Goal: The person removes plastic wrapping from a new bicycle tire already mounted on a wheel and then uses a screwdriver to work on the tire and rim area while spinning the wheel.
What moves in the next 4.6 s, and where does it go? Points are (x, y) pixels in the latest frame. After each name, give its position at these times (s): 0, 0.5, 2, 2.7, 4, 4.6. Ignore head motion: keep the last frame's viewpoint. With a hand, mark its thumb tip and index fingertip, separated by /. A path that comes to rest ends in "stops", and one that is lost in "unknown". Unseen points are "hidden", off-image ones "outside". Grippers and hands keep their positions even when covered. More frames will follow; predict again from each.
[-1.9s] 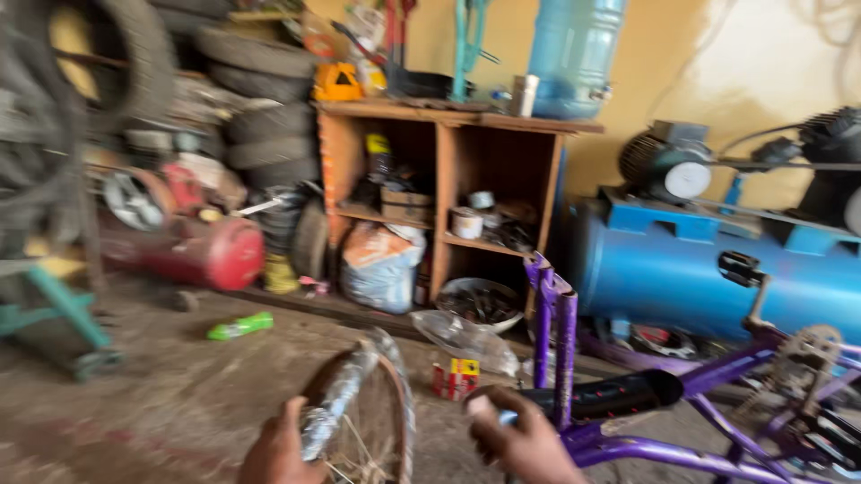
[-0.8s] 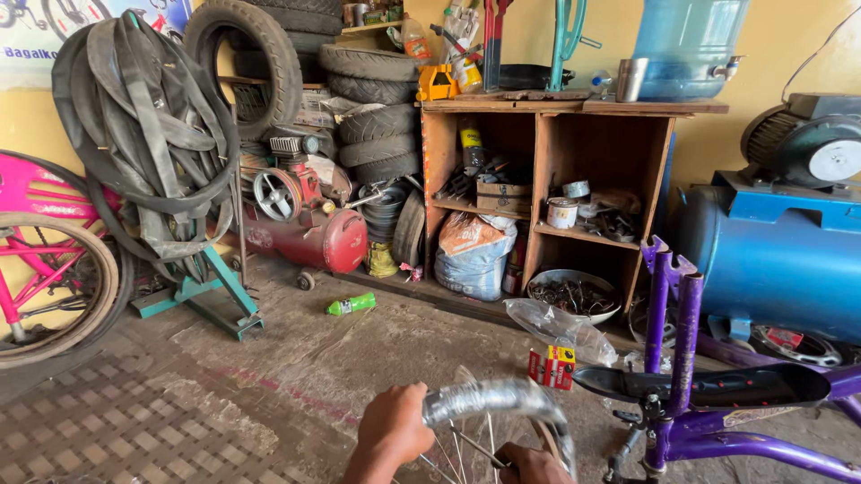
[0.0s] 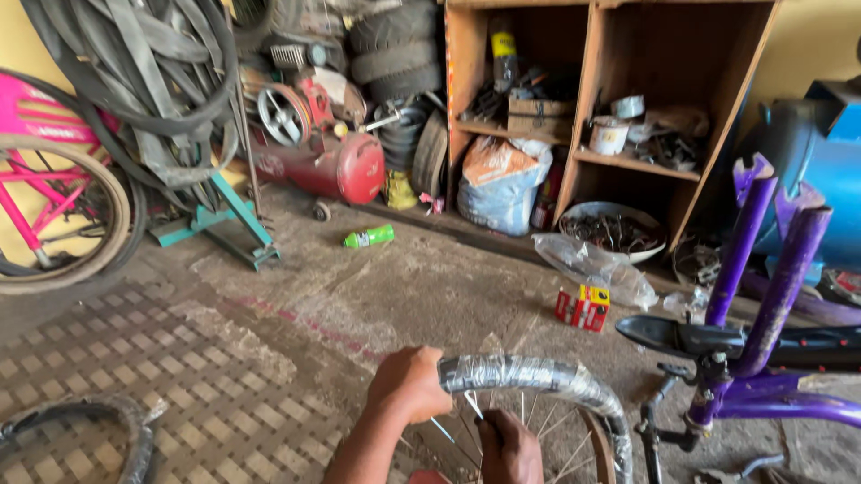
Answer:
spoked bicycle wheel with plastic-wrapped tire: (518, 430) (502, 456) (544, 455) (526, 455) (502, 449) (503, 468)
blue-handled screwdriver: (482, 419) (482, 423) (482, 439) (492, 458) (510, 355) (517, 409)
left hand: (438, 400)/(437, 377) (431, 411)/(430, 390) (465, 435)/(454, 399) (455, 423)/(443, 394) (467, 419)/(452, 405) (446, 438)/(433, 415)
right hand: (484, 425)/(486, 421) (486, 425)/(485, 418) (481, 439)/(480, 429) outside/(501, 440) (490, 256)/(496, 258) (512, 426)/(508, 404)

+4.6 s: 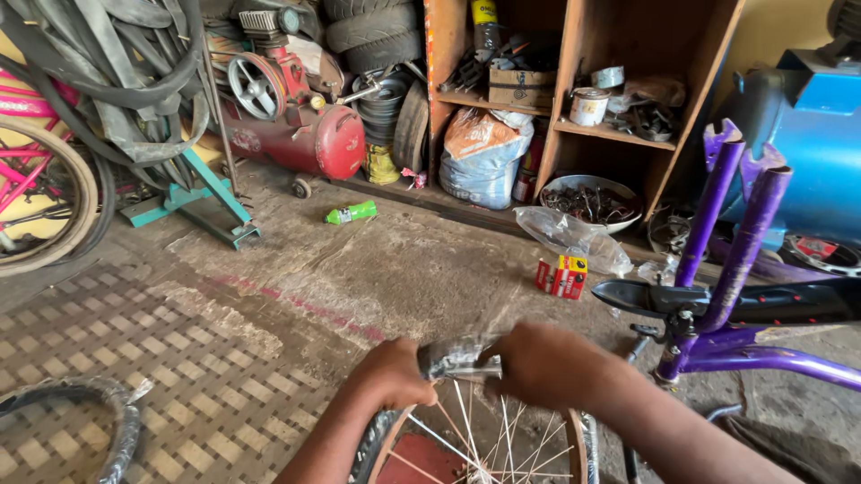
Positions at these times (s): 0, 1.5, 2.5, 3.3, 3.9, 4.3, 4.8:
spoked bicycle wheel with plastic-wrapped tire: (478, 428) (475, 413) (485, 409) (477, 403) (476, 402) (480, 401) (470, 411)
blue-handled screwdriver: (490, 370) (468, 383) (482, 407) (480, 402) (495, 309) (493, 283) (484, 358)
left hand: (422, 401)/(409, 380) (445, 371)/(444, 329) (449, 357)/(451, 330) (434, 362)/(432, 345) (449, 357)/(441, 347) (458, 371)/(437, 347) (428, 377)/(414, 356)
right hand: (485, 386)/(481, 365) (471, 389)/(466, 385) (486, 415)/(476, 387) (474, 423)/(487, 403) (498, 251)/(500, 245) (486, 187)/(484, 219) (482, 377)/(479, 353)

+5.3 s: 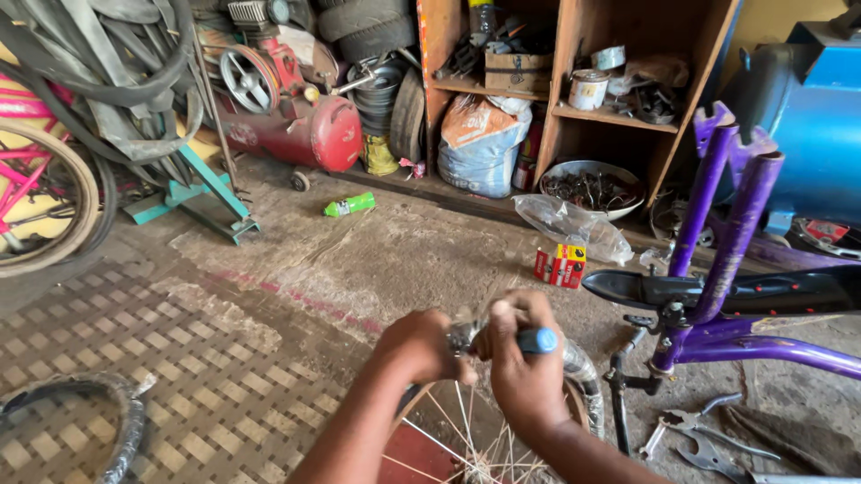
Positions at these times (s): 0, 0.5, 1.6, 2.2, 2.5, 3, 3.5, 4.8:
spoked bicycle wheel with plastic-wrapped tire: (478, 423) (508, 432) (508, 428) (493, 415) (482, 417) (488, 414) (493, 407) (486, 403)
blue-handled screwdriver: (518, 342) (517, 285) (574, 315) (594, 297) (612, 284) (549, 359) (515, 395) (486, 373)
left hand: (463, 381)/(438, 357) (512, 384)/(466, 345) (503, 372)/(476, 333) (458, 357)/(440, 307) (466, 360)/(449, 328) (465, 368)/(441, 333) (471, 375)/(462, 334) (457, 352)/(461, 337)
right hand: (494, 310)/(492, 313) (486, 249)/(480, 265) (552, 289)/(539, 285) (565, 292)/(582, 340) (652, 244)/(609, 267) (547, 373)/(543, 378) (521, 401)/(517, 398) (491, 379)/(488, 368)

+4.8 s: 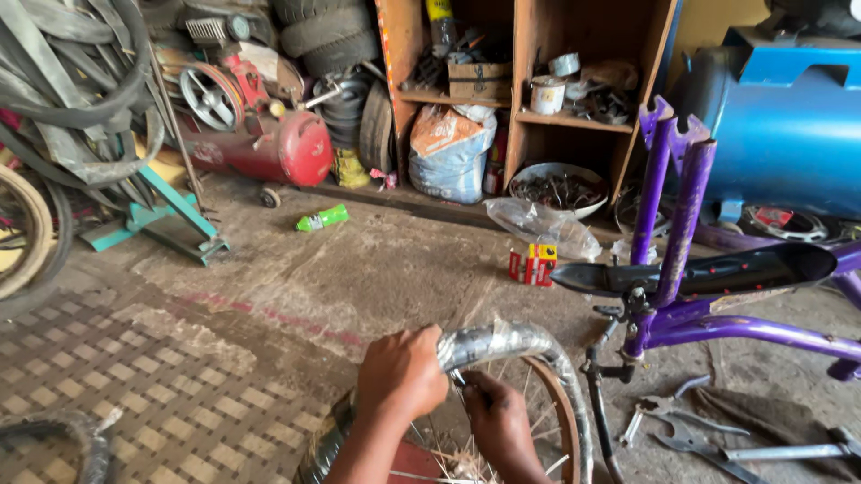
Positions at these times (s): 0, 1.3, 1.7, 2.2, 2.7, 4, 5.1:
spoked bicycle wheel with plastic-wrapped tire: (460, 417) (473, 405) (481, 413) (469, 420) (470, 413) (489, 412) (490, 420)
blue-handled screwdriver: (461, 383) hidden (480, 308) (492, 361) (508, 340) (576, 352) (553, 310)
left hand: (427, 367)/(430, 351) (435, 380)/(429, 368) (444, 385)/(432, 359) (429, 377)/(417, 352) (455, 382)/(435, 343) (479, 361)/(455, 328) (487, 349)/(493, 330)
right hand: (466, 390)/(463, 378) (509, 258)/(493, 283) (468, 193)/(470, 218) (522, 339)/(501, 322) (498, 299)/(492, 345) (529, 319)/(524, 362) (582, 249)/(551, 287)

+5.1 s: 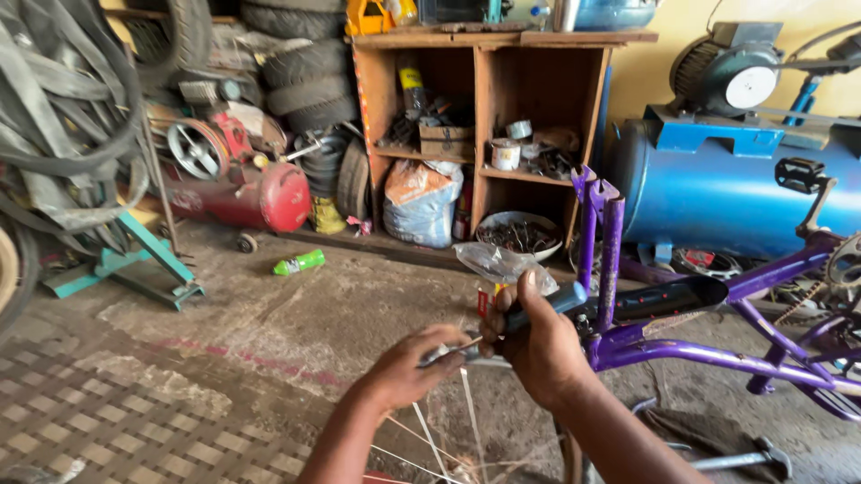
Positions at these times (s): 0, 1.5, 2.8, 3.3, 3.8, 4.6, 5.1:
spoked bicycle wheel with plastic-wrapped tire: (464, 423) (477, 426) (457, 422) (447, 433) (449, 433) (461, 436) (470, 444)
blue-handled screwdriver: (511, 323) (532, 355) (474, 415) (446, 409) (450, 410) (458, 334) (492, 352)
left hand: (461, 361)/(465, 346) (476, 373)/(470, 325) (418, 378)/(411, 356) (408, 379)/(404, 358) (406, 379)/(403, 345) (439, 404)/(428, 378) (446, 407)/(428, 355)
right hand: (532, 275)/(509, 305) (536, 363)/(537, 361) (474, 422)/(470, 408) (446, 418)/(445, 399) (449, 427)/(447, 396) (427, 244)/(436, 247) (510, 300)/(498, 296)

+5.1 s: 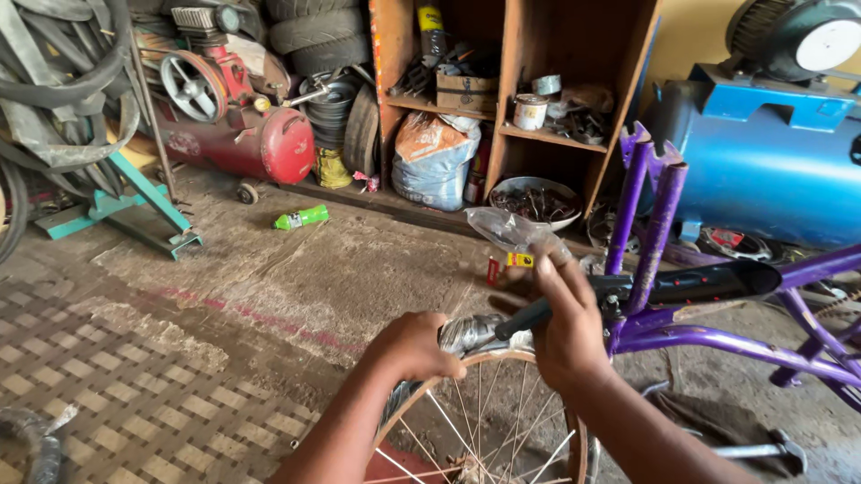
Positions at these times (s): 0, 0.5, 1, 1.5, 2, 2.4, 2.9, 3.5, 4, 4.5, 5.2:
spoked bicycle wheel with plastic-wrapped tire: (482, 417) (493, 416) (483, 408) (386, 405) (382, 385) (398, 354) (402, 335) (394, 346) (398, 355) (385, 354) (419, 344)
blue-handled screwdriver: (518, 323) (487, 335) (664, 224) (564, 260) (525, 252) (481, 317) (453, 305) (452, 306) hidden hidden (417, 365)
left hand: (458, 376)/(440, 320) (458, 367)/(444, 347) (460, 362)/(469, 298) (382, 306)/(321, 273) (359, 341)/(320, 282) (391, 324)/(353, 288) (385, 315)/(348, 282) (395, 313)/(360, 291) (409, 317)/(376, 296) (392, 316)/(360, 299) (381, 341)/(367, 310)
right hand: (544, 265)/(528, 260) (453, 318)/(461, 334) (654, 213)/(635, 232) (536, 268)/(535, 254) (519, 276)/(522, 249) (482, 329)/(476, 307) (467, 319)/(449, 300) (478, 316)/(451, 301) (451, 308)/(448, 303) (437, 307)/(425, 309) (412, 368)/(412, 344)

